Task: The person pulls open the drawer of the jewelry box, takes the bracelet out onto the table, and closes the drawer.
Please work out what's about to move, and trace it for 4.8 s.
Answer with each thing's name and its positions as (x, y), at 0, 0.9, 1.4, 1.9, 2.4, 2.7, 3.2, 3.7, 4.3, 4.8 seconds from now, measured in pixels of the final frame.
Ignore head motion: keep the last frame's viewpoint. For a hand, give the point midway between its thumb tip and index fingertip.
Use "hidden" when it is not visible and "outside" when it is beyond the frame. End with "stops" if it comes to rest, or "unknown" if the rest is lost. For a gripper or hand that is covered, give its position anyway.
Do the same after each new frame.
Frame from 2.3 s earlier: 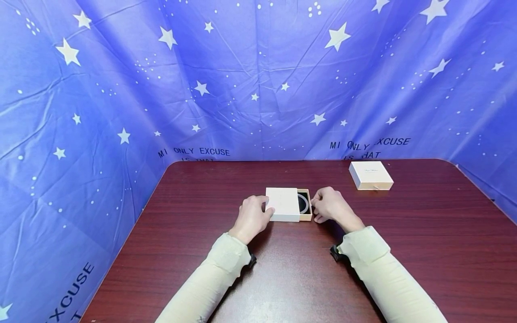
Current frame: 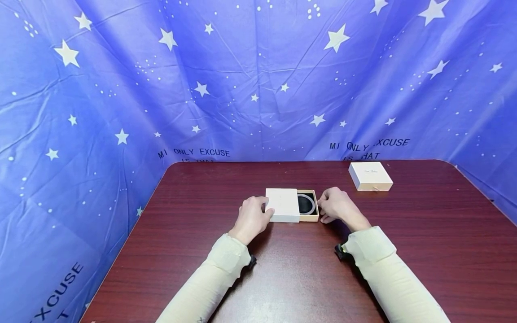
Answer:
right hand: (327, 206) (330, 206) (331, 205) (332, 206) (333, 206) (335, 206) (336, 207) (337, 207) (339, 207) (340, 202)

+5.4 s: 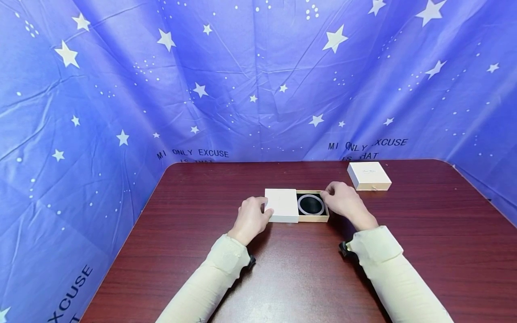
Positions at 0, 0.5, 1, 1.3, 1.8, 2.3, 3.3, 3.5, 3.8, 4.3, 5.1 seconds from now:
right hand: (332, 195) (323, 194) (315, 197) (313, 198) (311, 200) (310, 202) (308, 201) (307, 200) (305, 200) (306, 200) (311, 200)

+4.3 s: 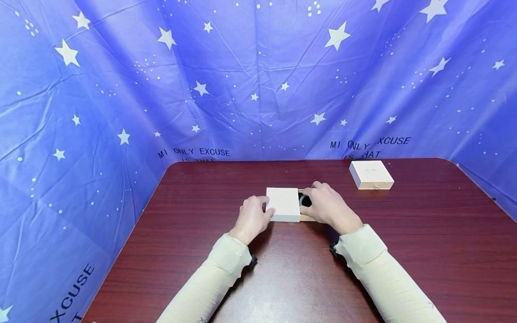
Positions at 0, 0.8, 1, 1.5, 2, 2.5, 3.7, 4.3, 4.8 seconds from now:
pale translucent bangle bracelet: (310, 203) (313, 201) (313, 201) (315, 200) (316, 199) (321, 198) (329, 197) (334, 198) hidden
right hand: (308, 200) (313, 199) (314, 198) (316, 197) (318, 197) (323, 195) (333, 198) (339, 197) (340, 198)

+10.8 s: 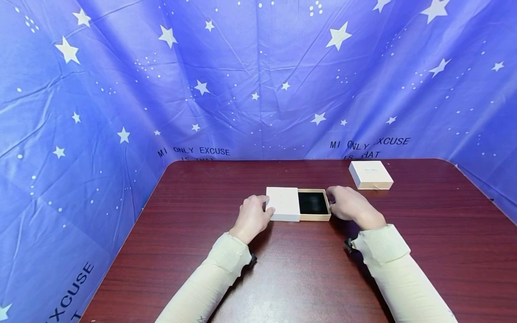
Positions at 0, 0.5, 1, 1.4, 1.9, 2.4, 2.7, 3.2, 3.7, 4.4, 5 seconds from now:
right hand: (337, 203) (337, 202) (334, 200) (334, 202) (330, 200) (328, 201) (327, 201) (325, 200) (323, 200) stops

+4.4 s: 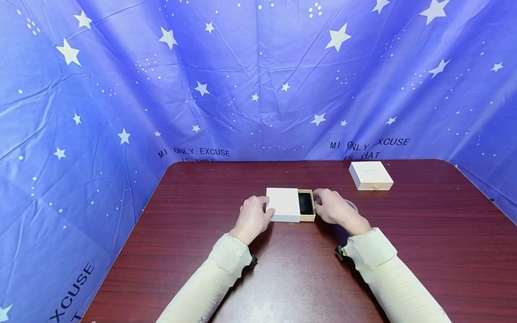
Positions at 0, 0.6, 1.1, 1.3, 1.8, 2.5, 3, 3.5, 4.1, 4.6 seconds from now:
right hand: (321, 201) (319, 201) (318, 202) (317, 202) (316, 203) (312, 205) (310, 206) (309, 208) (309, 209) (309, 203)

